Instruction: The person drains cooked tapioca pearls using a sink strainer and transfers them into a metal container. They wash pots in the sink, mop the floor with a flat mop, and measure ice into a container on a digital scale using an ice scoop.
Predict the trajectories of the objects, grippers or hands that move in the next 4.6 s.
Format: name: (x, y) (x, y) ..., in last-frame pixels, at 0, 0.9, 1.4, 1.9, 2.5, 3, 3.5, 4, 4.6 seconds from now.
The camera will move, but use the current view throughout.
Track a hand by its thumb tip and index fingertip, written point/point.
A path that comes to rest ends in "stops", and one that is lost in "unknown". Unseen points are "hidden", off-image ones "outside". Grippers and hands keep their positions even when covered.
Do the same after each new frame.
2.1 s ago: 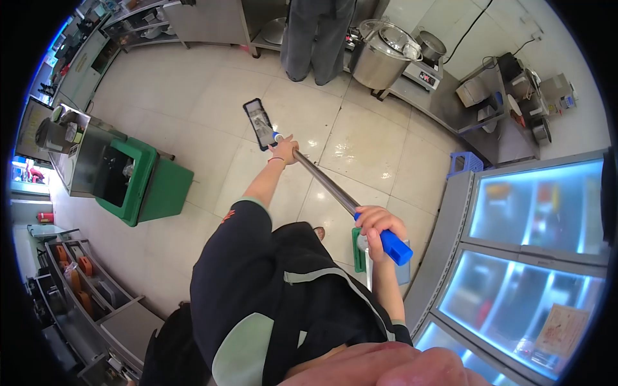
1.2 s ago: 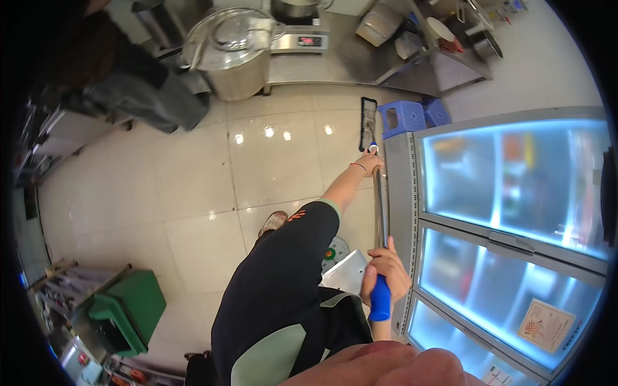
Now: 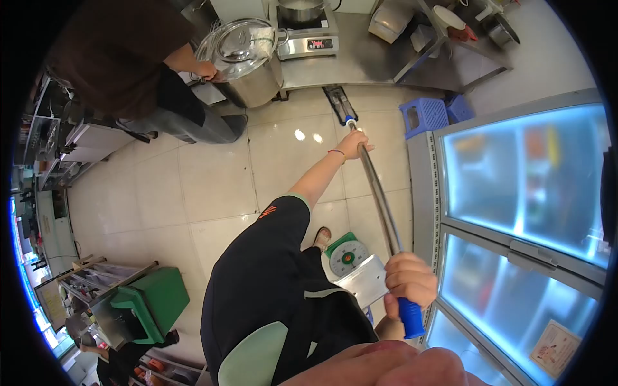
flat mop with steel pole and blue grip: (371, 174) (320, 208) (396, 225) (429, 223) (402, 312) (251, 280) (243, 285) (314, 295) (432, 260)
left hand: (372, 149)/(361, 149) (318, 182)/(317, 182) (384, 197)/(391, 183) (375, 221)/(374, 183) (396, 267)/(381, 264) (247, 254)/(242, 254) (244, 259)/(235, 257) (303, 261)/(298, 257) (392, 224)/(384, 203)
right hand: (385, 296)/(395, 292) (425, 377)/(435, 364) (434, 383)/(434, 376) (417, 272)/(420, 278) outside (304, 337)/(310, 335) (305, 354)/(300, 341) (443, 382)/(417, 367) (405, 313)/(411, 310)

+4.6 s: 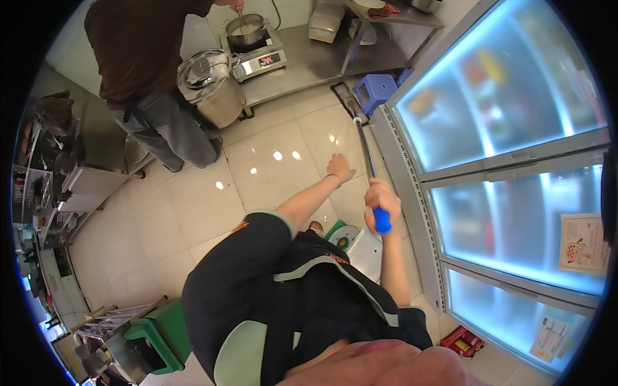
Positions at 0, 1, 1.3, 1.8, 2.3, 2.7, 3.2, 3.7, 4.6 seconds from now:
flat mop with steel pole and blue grip: (365, 147) (417, 265) (362, 320) (242, 353) (276, 367) outside outside outside outside
left hand: (354, 171)/(342, 157) (418, 246)/(403, 242) (374, 286)/(360, 286) (252, 321)/(249, 321) (281, 319)/(279, 321) (289, 372)/(289, 374) outside outside outside
right hand: (366, 208)/(373, 206) (445, 353)/(445, 341) outside outside outside outside outside outside outside

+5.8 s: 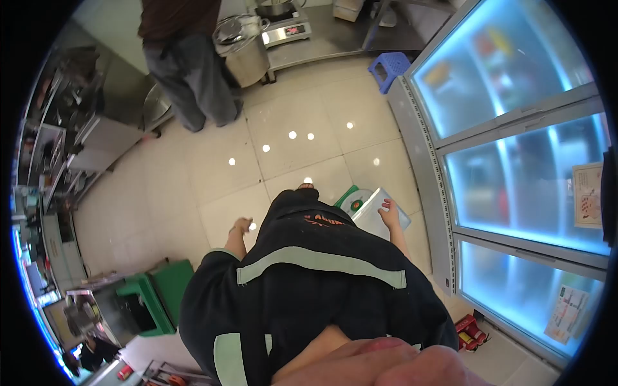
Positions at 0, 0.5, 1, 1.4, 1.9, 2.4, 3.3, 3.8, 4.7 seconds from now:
large translucent pitcher of tea: hidden hidden outside outside outside outside outside outside (197, 305)
wire-handled mesh strainer with dark tea bag: hidden hidden outside outside outside outside outside outside (134, 291)
metal tongs: hidden hidden outside outside outside outside outside outside (127, 204)
left hand: (252, 218)/(248, 224) (315, 28)/(315, 32) outside outside outside outside outside outside (235, 324)/(249, 314)
right hand: (379, 209)/(385, 198) (477, 90)/(481, 84) (473, 12)/(477, 7) (476, 10)/(489, 9) outside outside outside outside (180, 208)/(171, 193)

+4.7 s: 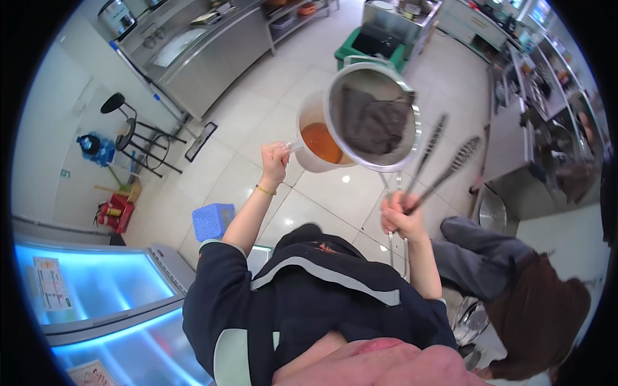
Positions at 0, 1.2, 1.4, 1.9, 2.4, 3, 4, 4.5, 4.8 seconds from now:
large translucent pitcher of tea: (323, 132) (464, 65) (477, 58) (508, 67) (531, 81) (532, 88) (533, 93) hidden hidden
wire-handled mesh strainer with dark tea bag: (373, 118) (522, 120) (532, 109) (544, 115) (535, 142) (535, 153) (555, 88) hidden hidden
metal tongs: (433, 169) (518, 145) (530, 130) (546, 132) (536, 155) (532, 161) hidden hidden hidden
small clear measuring jug: hidden hidden hidden hidden hidden hidden hidden (510, 67) (471, 36)
left hand: (284, 147)/(280, 162) (452, 49)/(448, 52) (468, 43)/(465, 45) (503, 52)/(501, 53) (528, 67)/(526, 69) (530, 77)/(530, 80) (513, 86)/(511, 87) (508, 64)/(511, 70) (472, 40)/(472, 44)
right hand: (384, 211)/(400, 214) (507, 129)/(507, 132) (518, 118)/(519, 120) (538, 124)/(539, 125) (531, 148)/(532, 148) (534, 151)/(530, 157) unknown

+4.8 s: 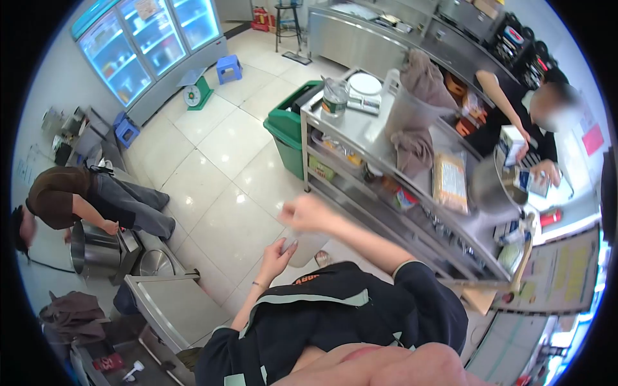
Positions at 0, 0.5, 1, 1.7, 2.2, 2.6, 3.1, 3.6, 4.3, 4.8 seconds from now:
small clear measuring jug: (304, 241) (205, 237) (153, 168) (207, 86) (257, 54) outside outside stops
white digital kitchen scale: (365, 92) (365, 92) (369, 80) (332, 0) (315, 7) outside stops
left hand: (295, 246)/(291, 249) (201, 233)/(203, 245) (147, 158)/(149, 171) (199, 82)/(203, 84) (254, 51)/(250, 55) outside outside outside outside outside
right hand: (284, 217)/(287, 214) (365, 87)/(374, 88) (383, 62)/(398, 66) (343, 1)/(352, 3) (322, 9)/(328, 11) outside/(329, 2) (326, 4)/(326, 4) (326, 6)/(326, 4) (360, 16)/(361, 21) (359, 16)/(364, 20)

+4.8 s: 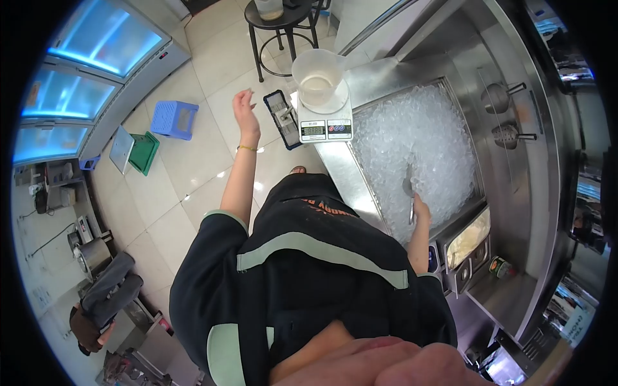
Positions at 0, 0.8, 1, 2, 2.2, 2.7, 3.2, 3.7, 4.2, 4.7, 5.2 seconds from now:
small clear measuring jug: (318, 77) (318, 77) (318, 77) (319, 77) (348, 70) (428, 142) (348, 72) (324, 75) stops
metal ice scoop: (409, 185) (435, 182) (441, 192) (452, 172) (461, 176) (467, 178) (460, 177) (429, 189) (422, 211) (407, 194) (410, 133)
left hand: (247, 94)/(249, 90) (209, 142)/(213, 144) (220, 133)/(224, 136) (298, 92)/(296, 82) (328, 81)/(326, 74) (417, 140)/(414, 132) (323, 82)/(319, 80) (290, 97)/(283, 77) (242, 134)/(240, 136) (255, 138)/(253, 139) (263, 108)/(261, 102)
right hand: (417, 194)/(416, 208) (427, 202)/(420, 207) (435, 206)/(426, 212) (445, 199)/(438, 204) (457, 202)/(449, 209) (486, 197)/(487, 211) (471, 204)/(466, 212) (428, 208)/(423, 212) (426, 223)/(424, 236) (407, 216)/(401, 224) (431, 165)/(430, 180)

